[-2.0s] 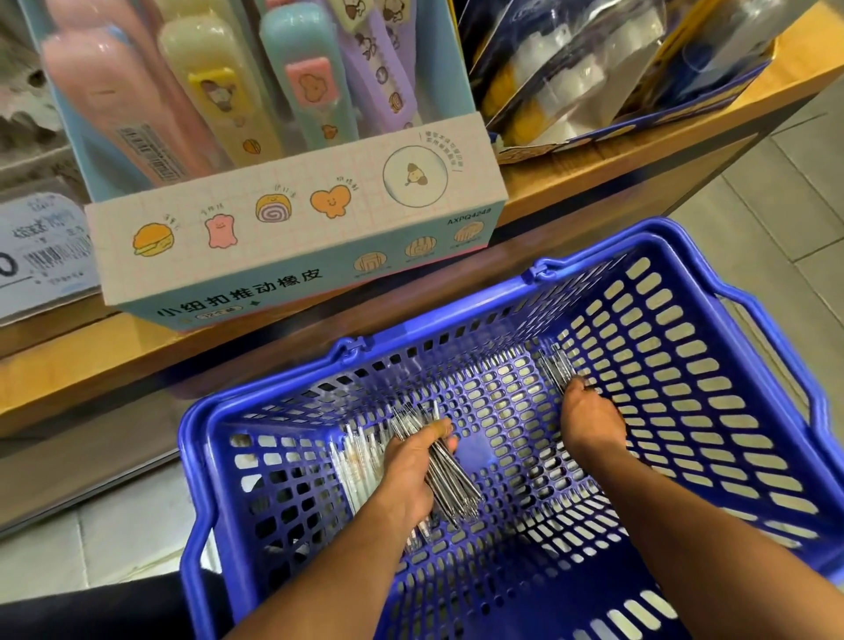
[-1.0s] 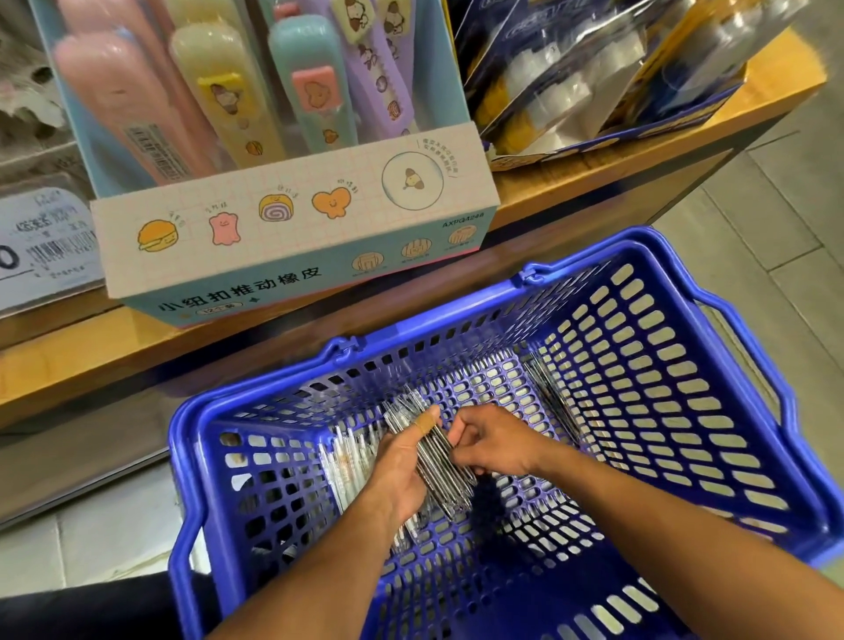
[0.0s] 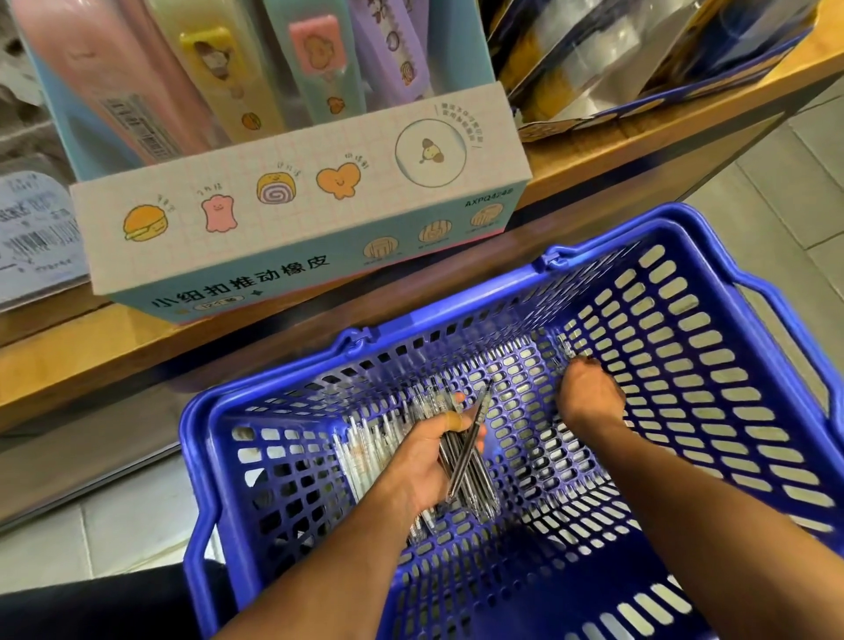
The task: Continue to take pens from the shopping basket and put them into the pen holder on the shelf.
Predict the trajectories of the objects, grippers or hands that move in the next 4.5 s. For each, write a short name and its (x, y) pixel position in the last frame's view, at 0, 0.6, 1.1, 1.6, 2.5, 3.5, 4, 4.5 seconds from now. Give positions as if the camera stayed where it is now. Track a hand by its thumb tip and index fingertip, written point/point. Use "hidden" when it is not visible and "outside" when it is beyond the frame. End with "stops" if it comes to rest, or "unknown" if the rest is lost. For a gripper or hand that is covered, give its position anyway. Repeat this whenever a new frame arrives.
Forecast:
bundle of silver-black pens: (462, 459) (468, 461) (468, 464) (462, 460) (403, 492) hidden hidden hidden
silver-black pen: (559, 354) (507, 427) (484, 441) hidden hidden hidden hidden hidden
silver-black pen: hidden hidden hidden (552, 354) (561, 492) hidden hidden hidden
left hand: (475, 427)/(484, 423) (495, 443)/(502, 436) (500, 438)/(500, 440) (484, 444)/(490, 449) (436, 482)/(430, 477) unknown
right hand: (572, 392)/(573, 383) (497, 387)/(494, 386) (473, 409)/(473, 395) (574, 376)/(571, 379) (561, 439)/(562, 452) unknown

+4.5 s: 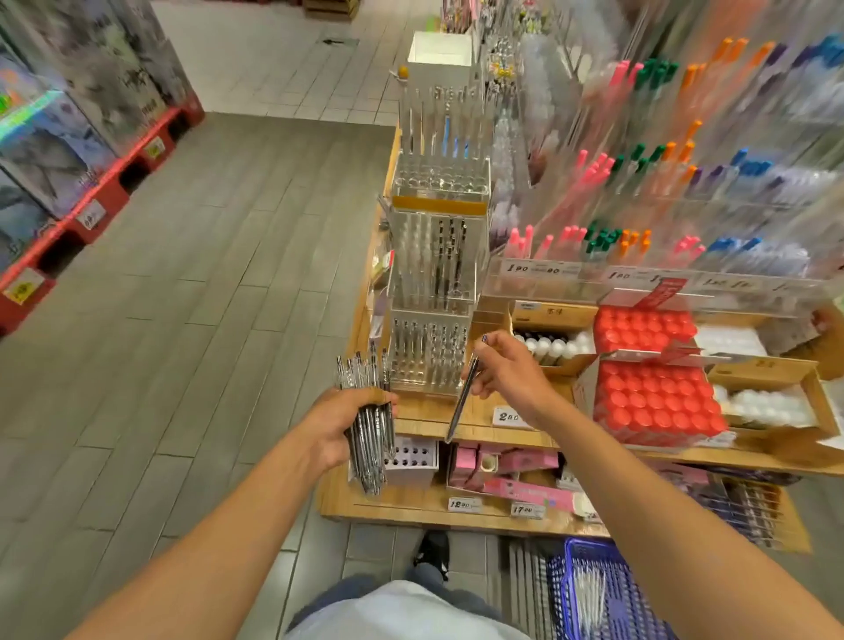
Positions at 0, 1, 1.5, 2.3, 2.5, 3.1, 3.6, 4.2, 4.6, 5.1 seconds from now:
bundle of silver-black pens: (367, 425) (359, 380) (357, 377) (365, 377) (352, 382) (359, 389) (369, 383) (355, 388) stops
silver-black pen: (463, 399) (416, 332) hidden hidden hidden hidden hidden hidden hidden hidden
silver-black pen: hidden hidden hidden (401, 356) (417, 330) (414, 347) hidden hidden hidden hidden
silver-black pen: hidden hidden hidden hidden hidden hidden (394, 363) (412, 346) (418, 341) (418, 342)
left hand: (393, 403)/(397, 404) (380, 363)/(386, 365) (380, 361)/(384, 366) (393, 365)/(396, 372) (380, 368)/(380, 374) (384, 375)/(384, 379) (397, 373)/(398, 374) (380, 363)/(384, 371) stops
right hand: (476, 344)/(476, 355) (426, 318)/(431, 320) (420, 326)/(424, 328) (418, 307)/(419, 311) (428, 292)/(434, 296) (411, 338)/(415, 343) (404, 329)/(400, 330) (419, 329)/(414, 326) (426, 336)/(418, 331) (422, 341)/(415, 336)

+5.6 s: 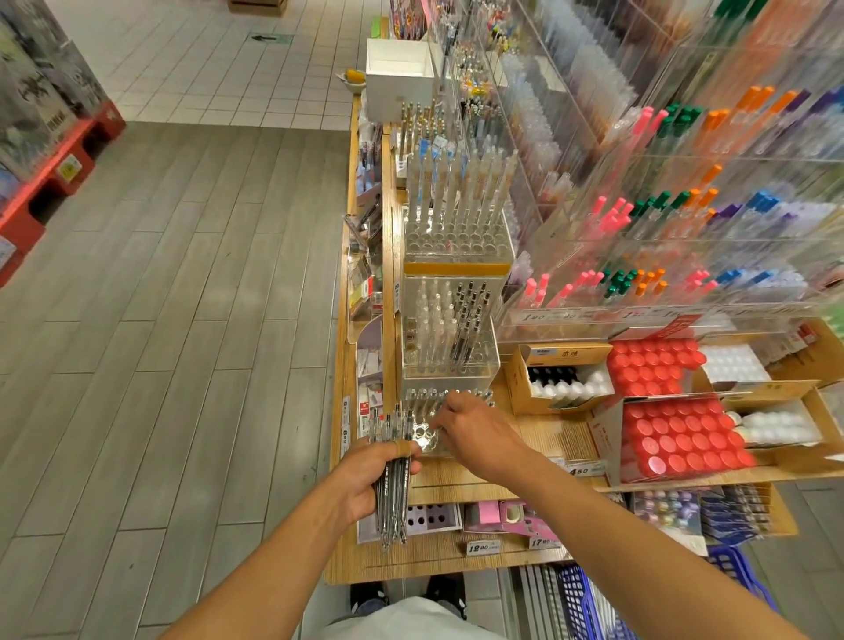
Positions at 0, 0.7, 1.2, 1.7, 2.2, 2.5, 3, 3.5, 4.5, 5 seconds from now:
silver-black pen: hidden hidden (420, 449) (437, 411) (426, 409) (425, 412) hidden hidden hidden hidden
silver-black pen: hidden hidden hidden hidden hidden hidden hidden (412, 458) (432, 408) (428, 418)
left hand: (422, 453)/(421, 454) (426, 451)/(423, 452) (426, 442)/(418, 444) (401, 449)/(405, 451) (400, 443)/(404, 448) (401, 442)/(406, 448) (410, 438)/(417, 445) (416, 437)/(423, 440) (392, 439)/(397, 437) (405, 441)/(408, 441)
right hand: (443, 425)/(430, 419) (447, 432)/(438, 432) (431, 397)/(430, 400) (441, 389)/(446, 387) (434, 389)/(436, 387) (433, 398)/(432, 400) (444, 405)/(435, 401) (411, 408)/(419, 426) (434, 401)/(442, 401) (431, 411)/(431, 417)

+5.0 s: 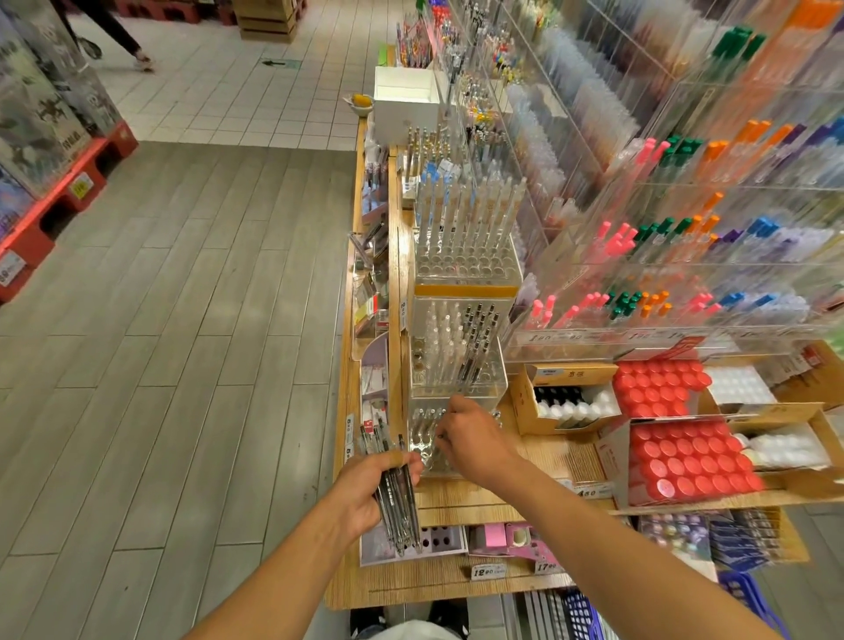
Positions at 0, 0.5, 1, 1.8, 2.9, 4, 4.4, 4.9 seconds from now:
silver-black pen: hidden (423, 486) (442, 443) (435, 449) hidden hidden hidden hidden
silver-black pen: hidden hidden hidden hidden hidden (410, 467) (414, 476) (428, 434)
left hand: (413, 461)/(417, 461) (433, 461)/(432, 459) (410, 468)/(416, 473) (410, 467)/(414, 469) (393, 467)/(398, 464) (419, 445)/(426, 448) (412, 446)/(424, 459) (387, 460)/(396, 462)
right hand: (439, 432)/(439, 437) (420, 434)/(421, 435) (459, 400)/(458, 402) (438, 450)/(436, 447) (438, 408)/(430, 405) (418, 435)/(408, 412) (424, 430)/(426, 423) (434, 420)/(439, 417)

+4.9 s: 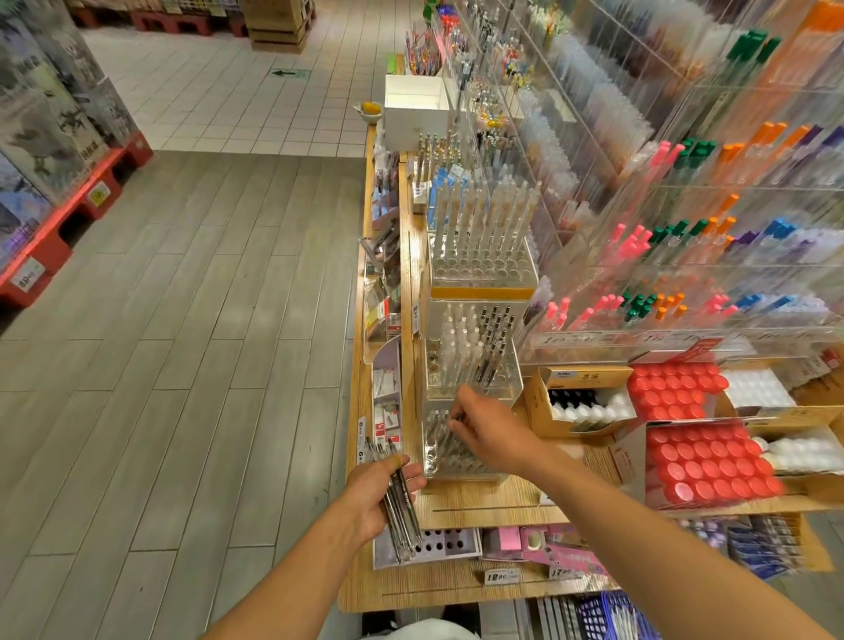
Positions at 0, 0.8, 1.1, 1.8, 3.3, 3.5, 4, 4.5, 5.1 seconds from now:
silver-black pen: hidden hidden (424, 472) (453, 442) hidden hidden hidden hidden hidden
silver-black pen: hidden hidden hidden hidden (439, 421) (436, 424) (429, 437) hidden hidden
left hand: (402, 461)/(412, 463) (421, 455)/(425, 460) (431, 444)/(434, 448) (399, 466)/(405, 464) (396, 459)/(403, 460) (397, 454)/(403, 451) (412, 455)/(414, 443) (423, 444)/(427, 441) (412, 440)/(424, 439)
right hand: (449, 421)/(455, 418) (446, 437)/(445, 437) (429, 427)/(433, 434) (452, 437)/(448, 429) (443, 403)/(449, 404) (438, 405)/(442, 407) (438, 421)/(437, 431) (424, 424)/(422, 413) (443, 408)/(442, 408)

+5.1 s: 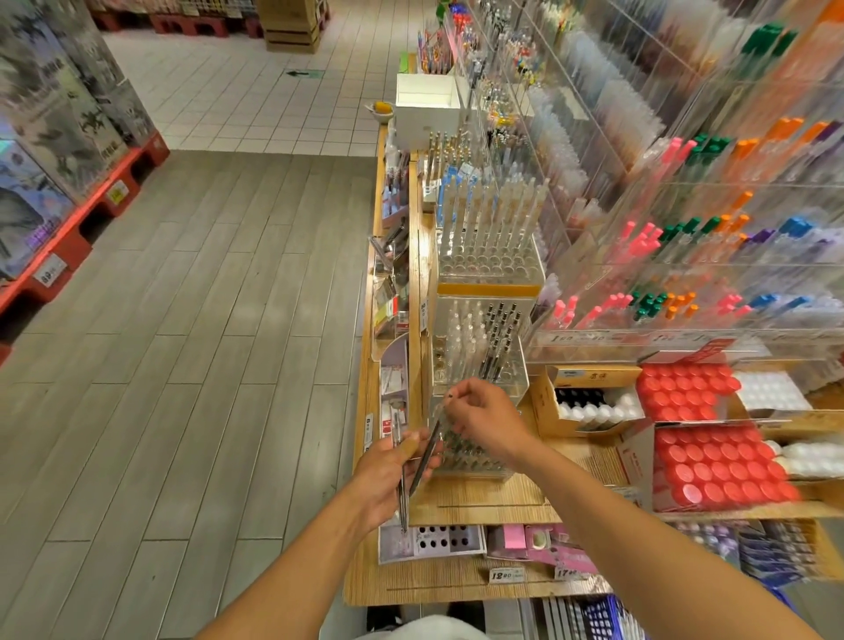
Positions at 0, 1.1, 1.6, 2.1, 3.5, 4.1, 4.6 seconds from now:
bundle of silver-black pens: (401, 486) (395, 489) (393, 490) (395, 487) (413, 426) hidden hidden
left hand: (417, 436)/(429, 435) (401, 451)/(407, 447) (398, 451)/(405, 448) (399, 452)/(407, 447) (403, 412)/(409, 402) (430, 438)/(437, 422) (431, 450)/(440, 438)
right hand: (448, 403)/(447, 404) (444, 437)/(447, 434) (445, 454)/(451, 451) (425, 458)/(428, 435) (438, 416)/(436, 405) (517, 436)/(513, 432) (517, 437)/(514, 432)

